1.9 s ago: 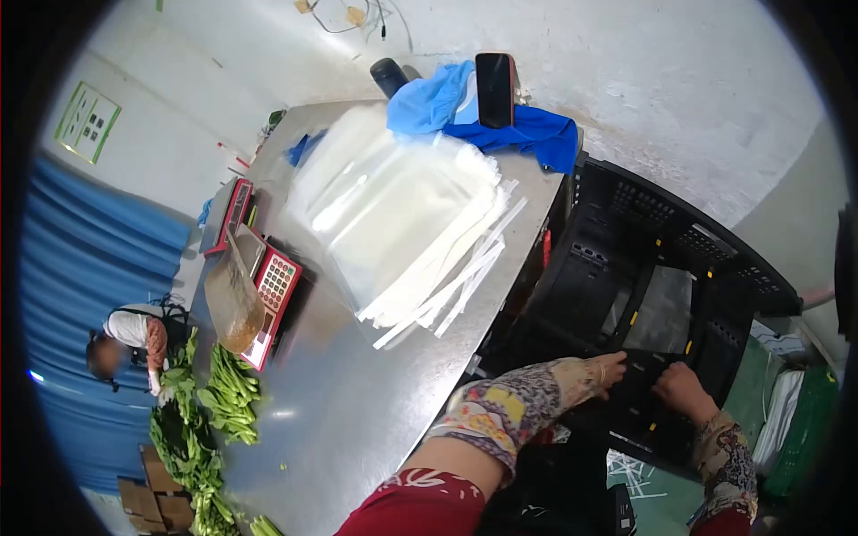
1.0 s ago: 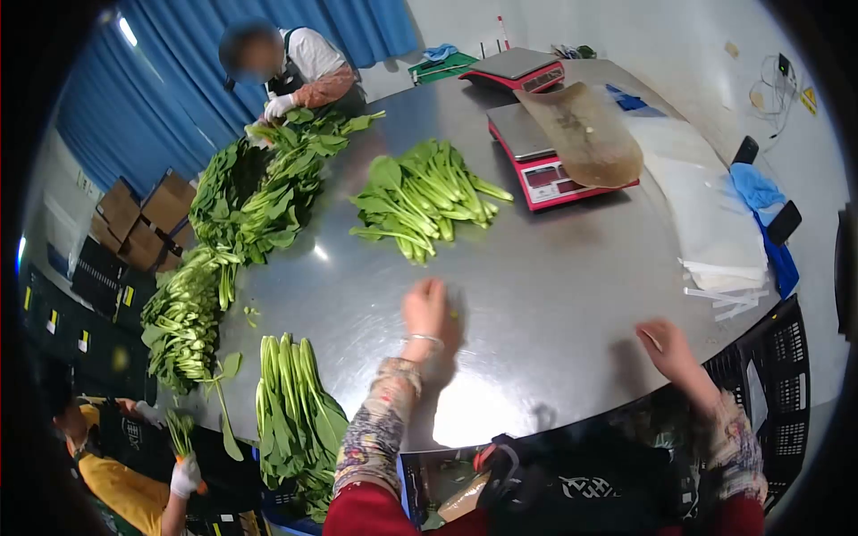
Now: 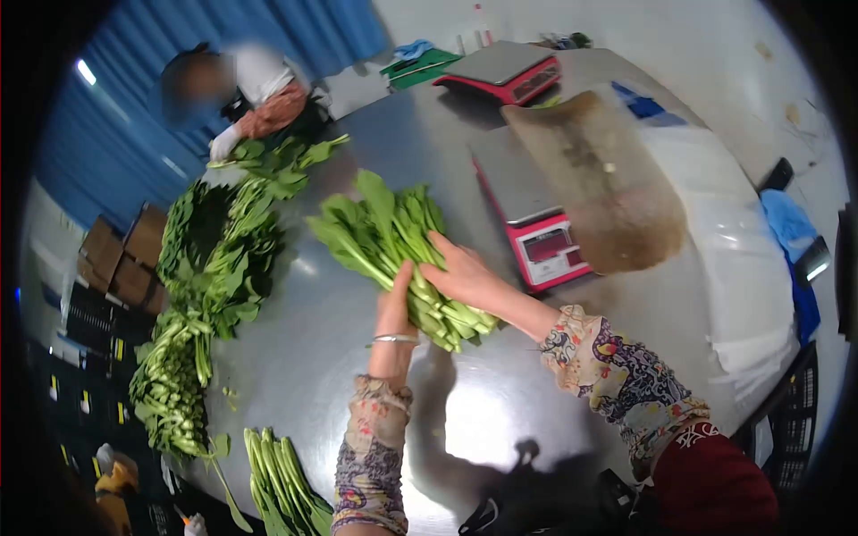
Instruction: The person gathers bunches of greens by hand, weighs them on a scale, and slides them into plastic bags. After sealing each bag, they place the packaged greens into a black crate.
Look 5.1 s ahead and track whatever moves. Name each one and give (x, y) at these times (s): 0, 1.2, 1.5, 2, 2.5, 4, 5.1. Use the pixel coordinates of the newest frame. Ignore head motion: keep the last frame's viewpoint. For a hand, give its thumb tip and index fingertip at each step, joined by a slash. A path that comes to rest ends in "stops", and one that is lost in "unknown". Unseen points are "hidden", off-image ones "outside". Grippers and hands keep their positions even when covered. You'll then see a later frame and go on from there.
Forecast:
curved brown plastic sheet: (601, 182) (601, 182) (601, 182) (601, 182) (601, 182) (649, 458) (746, 470)
bunch of leafy greens: (413, 261) (624, 176) (624, 176) (624, 176) (624, 176) (739, 487) hidden
small bunch of leafy greens: (375, 261) (446, 173) (468, 203) (438, 273) (386, 288) (381, 293) (381, 293)
single green stalk: hidden hidden (508, 200) (575, 90) (599, 145) hidden hidden
left hand: (406, 263)/(414, 263) (449, 150)/(458, 150) (472, 180)/(484, 179) (462, 272)/(469, 271) (408, 270)/(366, 260) (623, 463)/(640, 455) (761, 371)/(760, 369)
right hand: (425, 266)/(438, 233) (672, 175)/(672, 170) (614, 227)/(611, 211) (639, 167)/(627, 174) (648, 134)/(651, 144) (637, 478)/(642, 436) (739, 494)/(769, 455)

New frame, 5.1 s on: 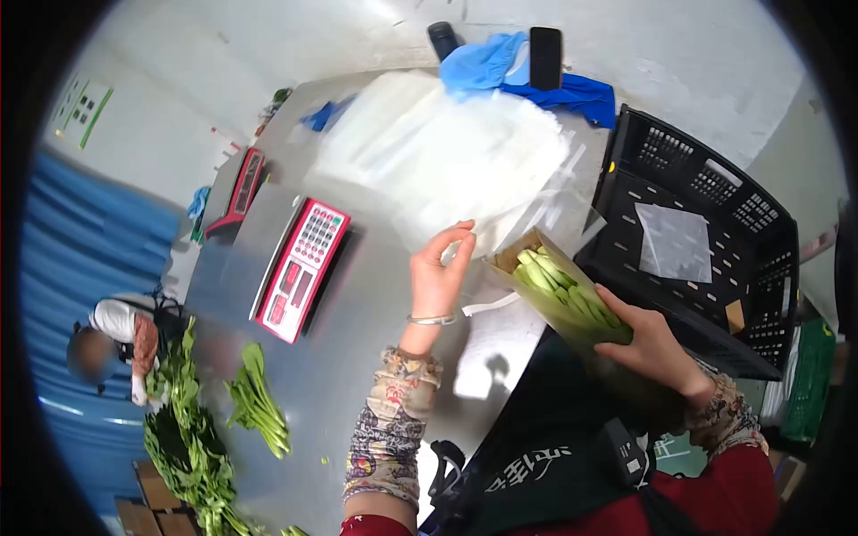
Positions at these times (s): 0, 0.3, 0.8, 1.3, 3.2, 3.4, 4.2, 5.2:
curved brown plastic sheet: (583, 322) (523, 311) (446, 397) (423, 359) hidden hidden (264, 255) (273, 245)
bunch of leafy greens: (570, 297) (498, 310) (377, 437) (358, 384) hidden (288, 337) (357, 364) (392, 440)
clear plastic bag: (489, 228) (482, 275) (424, 344) (418, 344) hidden (340, 252) (428, 339) (433, 372)
white adhesive backing strip: hidden hidden hidden hidden hidden hidden (542, 392) (526, 412)
left hand: (470, 239)/(471, 237) (566, 371)/(571, 356) (463, 388)/(477, 376) (486, 425)/(502, 418) unknown
right hand: (602, 350)/(603, 282) (537, 335)/(549, 266) (453, 388)/(432, 325) (408, 365)/(403, 300) unknown

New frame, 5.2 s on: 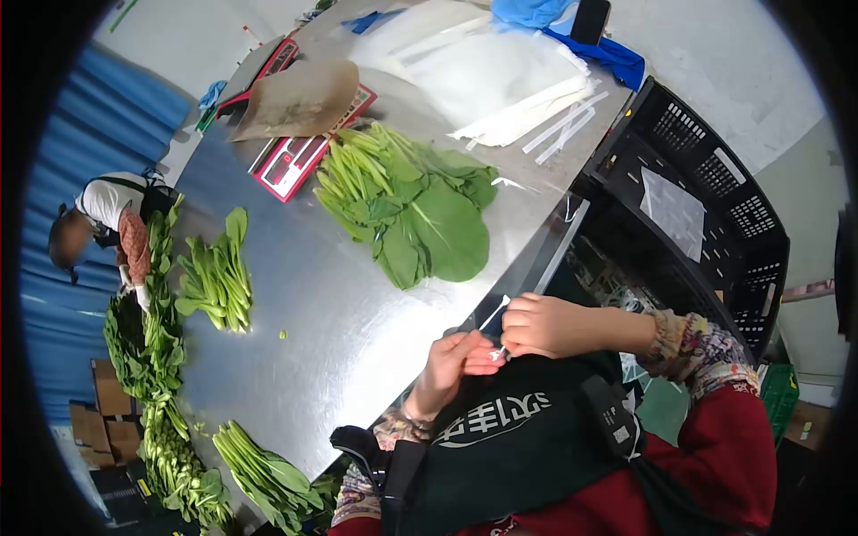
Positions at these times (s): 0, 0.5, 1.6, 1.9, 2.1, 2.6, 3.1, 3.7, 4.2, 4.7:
black plastic crate: (684, 221) (684, 221) (684, 221) (684, 221) (684, 221) (684, 221) (684, 221) (702, 213) (665, 189) (665, 189)
bunch of leafy greens: (405, 204) (405, 204) (386, 196) (444, 111) (517, 152) (709, 143) (642, 171) stops
clear plastic bag: (429, 230) (412, 251) (396, 226) (416, 176) (488, 194) (705, 149) (640, 174) stops
white adhesive backing strip: (516, 292) (574, 256) hidden hidden hidden hidden hidden hidden hidden hidden
left hand: (471, 332)/(490, 347) (367, 358)/(361, 334) (377, 301)/(359, 272) (373, 274)/(333, 254) (425, 227)/(392, 203) (688, 134)/(676, 118) (611, 156)/(610, 148) (620, 163)/(624, 140) (380, 283)/(371, 271) (293, 447)/(272, 445)
right hand: (521, 354)/(521, 343) (595, 276)/(583, 254) (477, 212)/(486, 224) (416, 105)/(430, 129) (527, 26)/(513, 44) (717, 182)/(699, 168) (654, 177)/(641, 188) (772, 313)/(779, 294) (718, 226)/(713, 208) (405, 281)/(393, 286)

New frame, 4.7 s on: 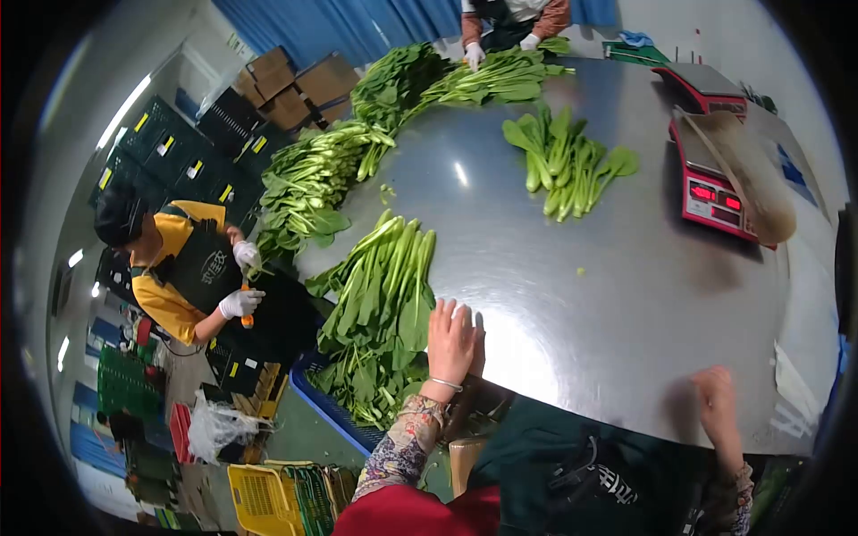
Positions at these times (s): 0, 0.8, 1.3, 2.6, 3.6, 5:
bunch of long leafy greens: (385, 284) (410, 291) (597, 225) (751, 167) stops
small bunch of long leafy greens: hidden hidden hidden (702, 119) (619, 162) (554, 240)
left hand: (472, 329)/(464, 308) (391, 262)/(390, 270) (573, 209)/(586, 210) (678, 118)/(677, 102) (603, 169)/(602, 163) (544, 263)/(534, 240)
right hand: (703, 389)/(698, 382) (470, 280)/(479, 268) (600, 234)/(616, 181) (731, 120)/(731, 109) (684, 155)/(687, 149) (665, 217)/(659, 206)

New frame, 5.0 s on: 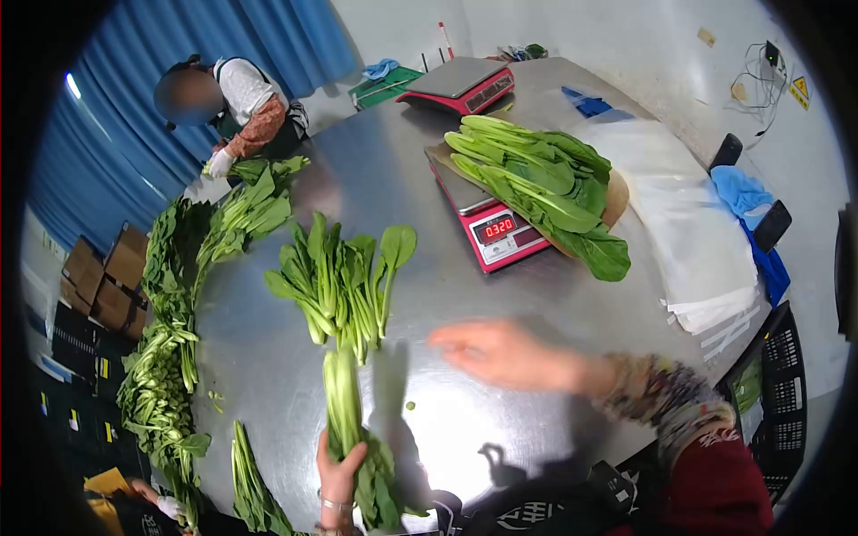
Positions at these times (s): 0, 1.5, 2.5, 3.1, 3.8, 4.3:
curved brown plastic sheet: (597, 201) (601, 398) (737, 377) (771, 375) (729, 331) (790, 245)
bunch of long leafy greens: (539, 188) (579, 412) (711, 370) (752, 366) (703, 307) (773, 190)
small bunch of long leafy greens: (354, 435) (372, 473) stops
clear plastic bag: hidden hidden hidden (719, 279) (702, 329) (754, 231)
clear plastic bag: hidden hidden hidden (702, 284) (675, 389) (655, 344)
left hand: (365, 446)/(344, 423) (591, 395)/(586, 397) (651, 342)/(645, 345) (696, 261)/(694, 258) (694, 381)/(683, 345) (663, 366)/(657, 331)
right hand: (448, 357)/(436, 340) (598, 438)/(609, 387) (713, 453)/(718, 431) (749, 461)/(755, 444) (703, 403)/(706, 387) (775, 355)/(792, 326)

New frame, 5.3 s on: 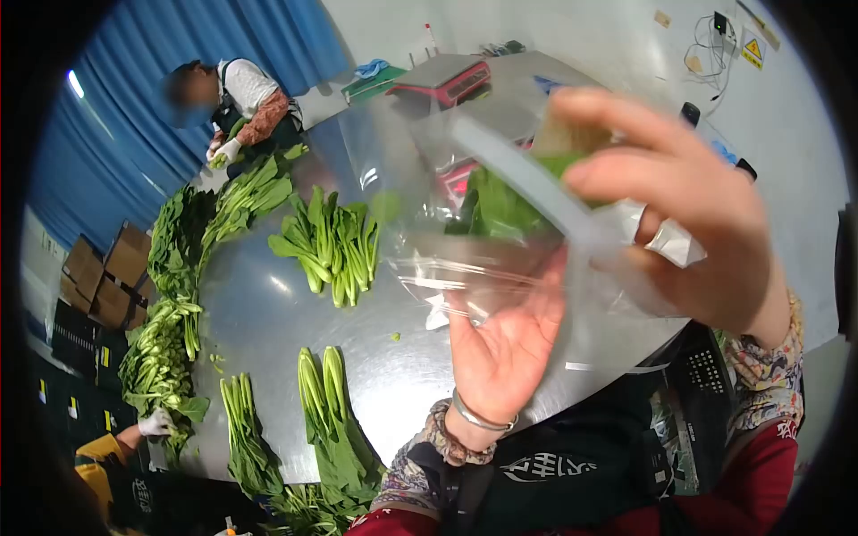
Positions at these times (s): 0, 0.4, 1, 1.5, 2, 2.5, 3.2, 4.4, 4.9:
curved brown plastic sheet: (536, 201) (511, 223) (584, 107) (607, 30) (513, 141) stops
bunch of long leafy greens: (507, 208) (508, 187) (508, 246) (431, 240) (437, 277) (458, 297) (489, 336) stops
clear plastic bag: (489, 221) (494, 204) (523, 159) (460, 270) (464, 310) (485, 332) (496, 348) (488, 367) (488, 369)
white adhesive backing strip: (523, 174) (539, 155) (572, 33) (566, 282) (553, 363) (563, 408) (562, 439) (622, 421) hidden
left hand: (445, 282)/(516, 241) (393, 345)/(462, 338) (427, 162)/(429, 150) (410, 263)/(411, 262) (493, 393)/(501, 409) (487, 433)/(504, 445) (493, 455)/(513, 453) (456, 465)/(474, 472) (428, 443)/(442, 432)
right hand: (625, 230)/(572, 148) (576, 204)/(538, 139) unknown

